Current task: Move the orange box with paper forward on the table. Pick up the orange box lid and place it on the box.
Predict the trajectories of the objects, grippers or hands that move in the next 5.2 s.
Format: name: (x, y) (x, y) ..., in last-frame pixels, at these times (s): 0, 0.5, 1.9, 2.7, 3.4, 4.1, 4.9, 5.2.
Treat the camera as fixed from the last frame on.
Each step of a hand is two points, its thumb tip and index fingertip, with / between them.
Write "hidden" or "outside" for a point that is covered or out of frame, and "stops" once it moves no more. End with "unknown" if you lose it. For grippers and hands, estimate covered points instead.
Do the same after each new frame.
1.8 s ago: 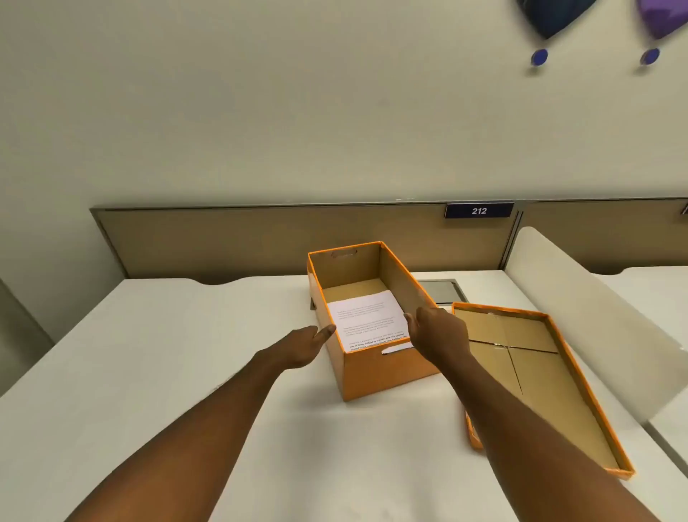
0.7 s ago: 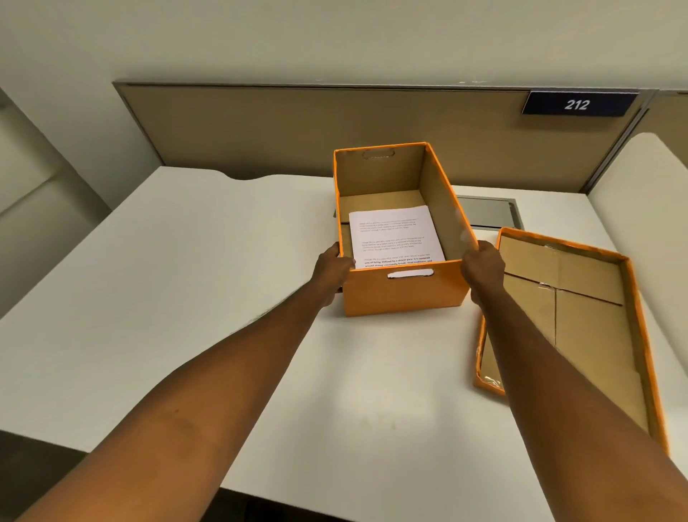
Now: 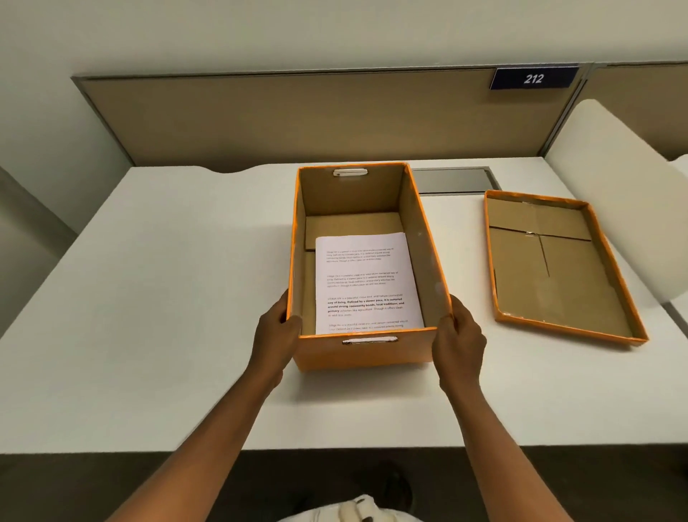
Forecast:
orange cardboard box: (363, 269) (347, 298) (344, 390) stops
orange box lid: (554, 264) (554, 264) (543, 264) (539, 252) (503, 204) (432, 197) (357, 275) (357, 275)
left hand: (295, 316)/(302, 288) (276, 340)/(275, 317) (506, 301)/(487, 303) (495, 281)/(492, 280) (653, 154)/(578, 171) (382, 196)/(381, 180) (290, 278)/(284, 285) (286, 278)/(280, 280)
right hand: (453, 320)/(435, 298) (432, 352)/(417, 329) (610, 315)/(639, 317) (651, 306)/(650, 305) (630, 240)/(628, 232) (516, 246)/(527, 257) (425, 307)/(428, 319) (419, 304)/(423, 317)

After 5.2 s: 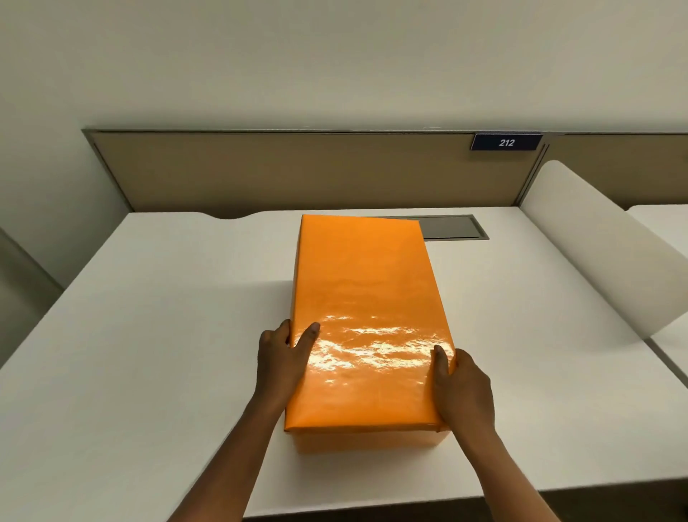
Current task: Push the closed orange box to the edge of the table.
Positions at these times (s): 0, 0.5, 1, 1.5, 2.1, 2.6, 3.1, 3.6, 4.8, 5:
left hand: (312, 323)/(302, 325) (312, 327)/(297, 331) (304, 328)/(293, 330) (298, 297)/(288, 311) (306, 232)/(308, 246) (309, 240)/(311, 250) (305, 238)/(294, 253) (318, 324)/(302, 321) (304, 354)/(297, 351) (291, 354)/(299, 349)
right hand: (442, 345)/(443, 358) (434, 336)/(451, 320) (423, 336)/(445, 322) (422, 305)/(444, 300) (417, 233)/(421, 237) (415, 238)/(409, 245) (421, 233)/(420, 241) (430, 330)/(441, 324) (447, 351)/(435, 352) (447, 353)/(454, 335)

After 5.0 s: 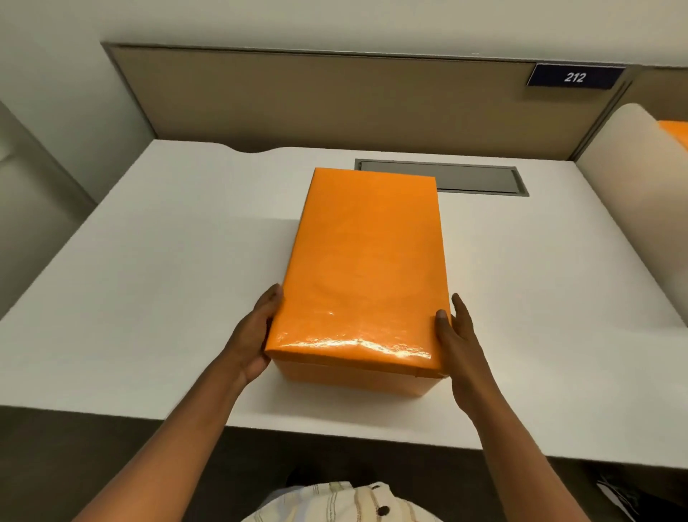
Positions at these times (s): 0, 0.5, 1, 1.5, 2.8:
orange cardboard box: (355, 379) (355, 371) (259, 286) (167, 223) (146, 210)
orange box lid: (368, 265) (363, 258) (262, 183) (162, 131) (143, 129)
left hand: (282, 289)/(294, 286) (277, 283)/(284, 283) (176, 208)/(188, 200) (90, 150)/(98, 145) (80, 149)/(91, 158)
right hand: (444, 307)/(458, 291) (436, 300)/(437, 286) (331, 218)/(336, 211) (220, 157)/(236, 159) (180, 148)/(205, 152)

